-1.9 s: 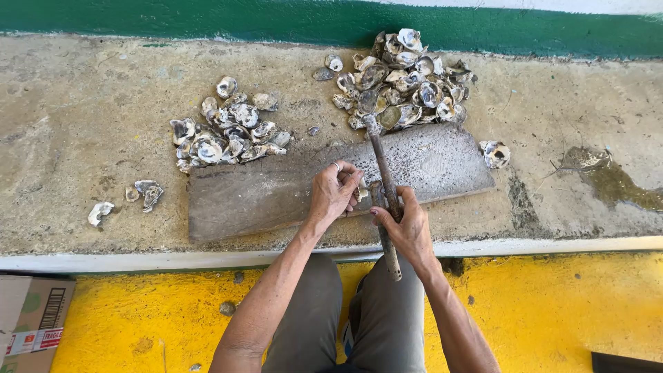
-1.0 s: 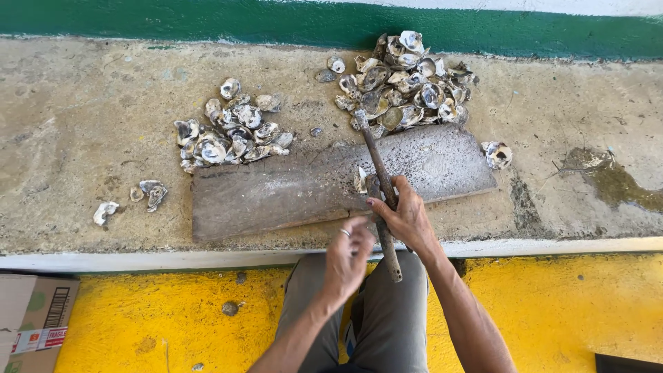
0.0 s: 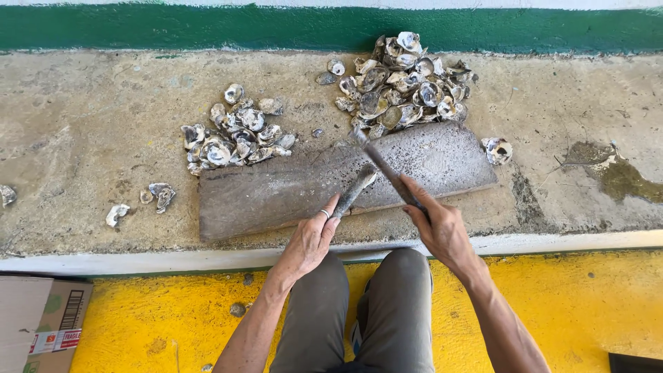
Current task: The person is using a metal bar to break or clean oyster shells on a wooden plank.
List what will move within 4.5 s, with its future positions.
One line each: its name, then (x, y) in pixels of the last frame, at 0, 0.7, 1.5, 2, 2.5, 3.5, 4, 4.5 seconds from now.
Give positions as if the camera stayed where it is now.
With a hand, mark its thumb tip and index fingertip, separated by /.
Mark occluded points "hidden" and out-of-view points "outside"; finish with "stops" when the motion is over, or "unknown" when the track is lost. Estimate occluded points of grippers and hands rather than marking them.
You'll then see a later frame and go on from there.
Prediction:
long rusty metal bar: (394, 178) (411, 157) (414, 156) (378, 180) (384, 185) (386, 192) (398, 193) (391, 201)
short grey metal punch tool: (345, 202) (345, 200) (344, 200) (364, 215) (378, 235) (381, 256) (392, 263) (386, 273)
ridged tan shell: (370, 178) (370, 178) (370, 178) (370, 178) (360, 187) (351, 198) (357, 201) (354, 213)
left hand: (336, 219)/(335, 192) (337, 218)/(336, 192) (334, 217)/(333, 193) (365, 236)/(350, 200) (355, 195)/(342, 172) (363, 207)/(352, 186) (368, 210)/(356, 193) (361, 206)/(360, 207)
right hand: (405, 209)/(406, 176) (423, 200)/(426, 171) (428, 202)/(436, 167) (375, 220)/(395, 185) (374, 231)/(393, 201) (376, 251)/(389, 209) (387, 255)/(400, 211) (380, 266)/(393, 219)

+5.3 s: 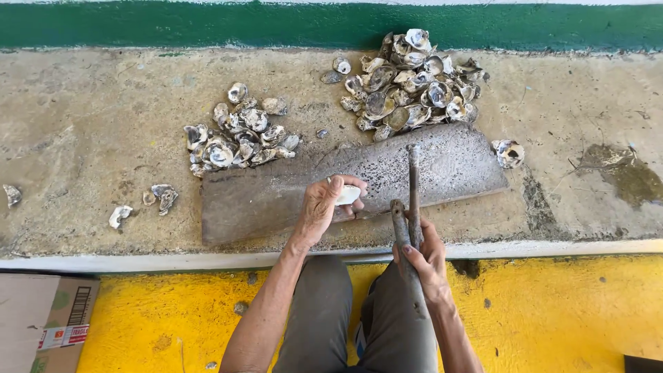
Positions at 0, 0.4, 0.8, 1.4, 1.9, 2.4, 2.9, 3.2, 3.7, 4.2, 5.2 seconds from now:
long rusty metal bar: (414, 201) (407, 206) (407, 209) (409, 214) (406, 217) (408, 212) (412, 202) (397, 197) (371, 201) (376, 186) (389, 203)
short grey metal punch tool: (407, 259) (401, 258) (396, 259) (396, 262) (394, 262) (395, 262) (404, 255) (394, 247) (389, 251) (380, 245) (349, 223)
ridged tan shell: (347, 194) (360, 190) (372, 107) (390, 72) stops
white oyster shell with dark spot: (273, 106) (273, 106) (273, 106) (273, 106) (276, 107) (324, 142) (358, 189) (357, 191) (356, 195) (352, 190) (352, 190)
left hand: (337, 180)/(361, 189) (362, 190)/(369, 171) (365, 79)/(373, 95) (254, 100)/(255, 94) (274, 112)/(274, 100) (311, 134)/(311, 133) (348, 183)/(341, 184) (349, 186)/(344, 188) (348, 186)/(342, 188) (386, 270)/(370, 239) (339, 243)/(335, 213)
right hand: (403, 248)/(408, 217) (397, 249)/(408, 220) (394, 248)/(405, 224) (392, 250)/(404, 230) (391, 253)/(404, 229) (394, 248)/(405, 227) (398, 245)/(414, 218) (389, 236)/(404, 208) (376, 241)/(390, 208) (370, 229)/(390, 204) (409, 242)/(407, 212)

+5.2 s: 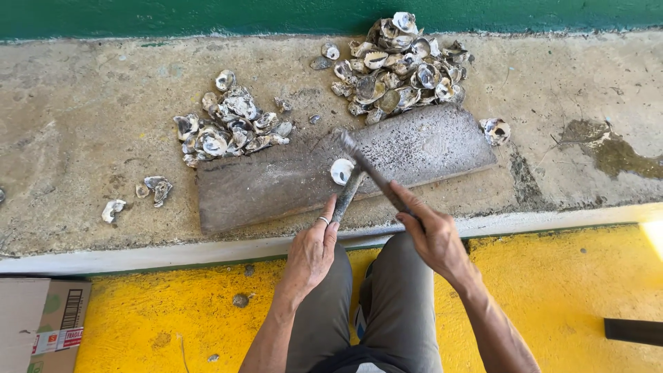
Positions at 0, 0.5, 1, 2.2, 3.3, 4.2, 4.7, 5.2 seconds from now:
long rusty metal bar: (380, 181) (383, 179) (388, 178) (387, 187) (416, 168) (392, 181) (390, 186) (388, 186)
right hand: (401, 218)/(398, 188) (407, 217)/(401, 187) (413, 219)/(410, 186) (401, 221)/(405, 191) (427, 216)/(442, 175) (411, 215)/(410, 184) (407, 220)/(403, 189) (405, 224)/(403, 189)

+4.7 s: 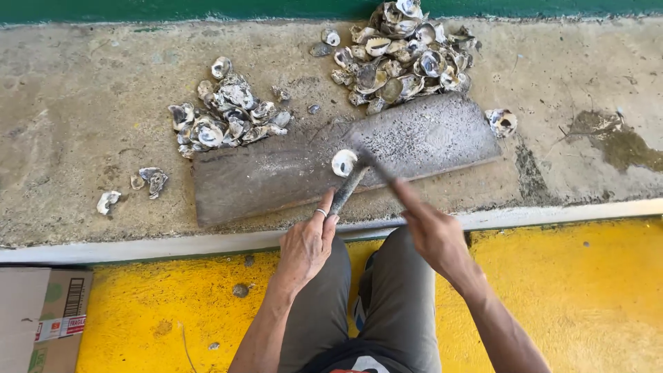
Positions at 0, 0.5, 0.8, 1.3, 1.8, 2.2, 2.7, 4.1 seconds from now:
long rusty metal bar: (390, 180) (387, 180) (415, 165) (407, 168) (380, 178) (377, 169) (379, 170) (403, 169)
short grey metal punch tool: (343, 195) (342, 195) (341, 194) (342, 193) (347, 202) (376, 225) (374, 222) (391, 218)
white oyster shell with dark spot: (345, 163) (345, 163) (345, 163) (345, 163) (345, 163) (345, 163) (350, 175) (353, 102)
left hand: (335, 220)/(327, 188) (335, 220)/(327, 191) (334, 220)/(326, 188) (334, 219)/(326, 189) (343, 225)/(329, 196) (341, 208)/(335, 190) (347, 180)/(346, 167) (344, 91)/(346, 95)
right hand: (407, 214)/(403, 183) (404, 218)/(403, 183) (431, 212)/(437, 176) (423, 214)/(430, 179) (386, 221)/(397, 190) (368, 216)/(390, 183) (372, 213)/(387, 184) (388, 209)/(401, 185)

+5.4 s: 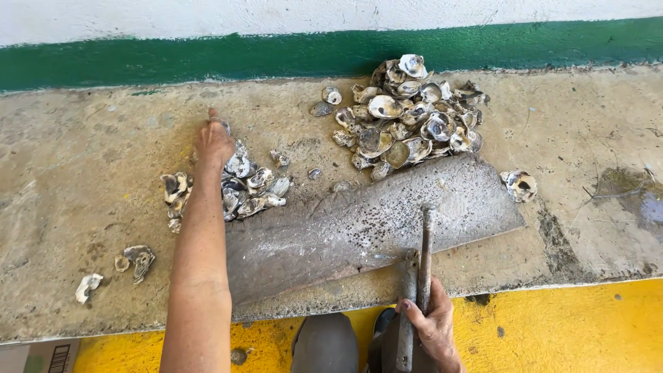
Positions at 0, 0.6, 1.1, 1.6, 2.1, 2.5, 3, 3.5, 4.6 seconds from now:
long rusty metal bar: (426, 261) (423, 259) (424, 266) (420, 276) (434, 309) (423, 314) (400, 313) (406, 315) (406, 266)
short grey metal punch tool: (407, 311) (403, 311) (406, 322) (396, 318) (347, 297) (346, 296) (345, 290) stops
small round oyster shell: (223, 128) (324, 181) (373, 252) (380, 252) stops
left hand: (225, 138)/(209, 110) (315, 172)/(315, 168) (360, 233)/(358, 213) (400, 364)/(388, 316) (330, 324)/(338, 296) (333, 315)/(342, 290) (334, 307)/(341, 284) (335, 298)/(340, 279) (337, 301)/(343, 282)
right hand: (404, 301)/(412, 280) (402, 300)/(407, 285) (402, 310)/(409, 297) (405, 324)/(407, 305) (436, 356)/(428, 326) (428, 361)/(420, 332) (412, 357)/(404, 330) (425, 364)/(420, 335) (425, 311)/(422, 275)

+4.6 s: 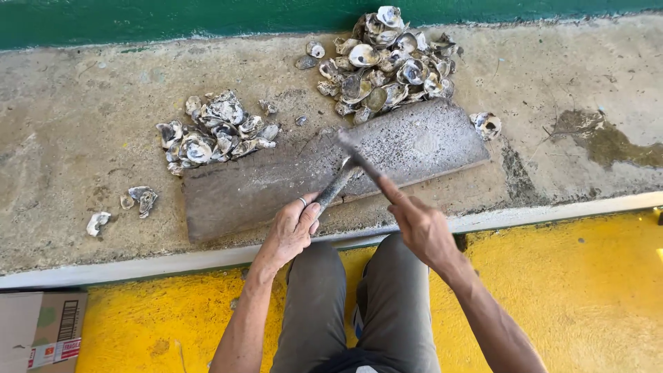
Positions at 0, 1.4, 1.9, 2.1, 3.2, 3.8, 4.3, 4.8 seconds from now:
long rusty metal bar: (375, 174) (377, 169) (374, 170) (375, 174) (371, 189) (400, 183) (400, 188) (400, 194)
short grey metal punch tool: (326, 196) (326, 194) (324, 194) (335, 200) (369, 217) (391, 227) (389, 229) (384, 233)
small round oyster shell: (353, 168) (353, 168) (353, 168) (353, 168) (342, 154) (331, 156) hidden hidden
left hand: (317, 205)/(323, 196) (316, 202)/(322, 196) (314, 203)/(321, 200) (328, 216)/(331, 202) (339, 155)/(337, 153) (324, 153)/(320, 150) (345, 59)/(333, 41) (222, 102)/(210, 76)
right hand: (391, 211)/(388, 180) (395, 206)/(392, 173) (387, 208)/(384, 178) (375, 217)/(385, 196) (364, 224)/(380, 196) (387, 223)/(395, 206) (386, 225)/(397, 207) (381, 231)/(392, 213)

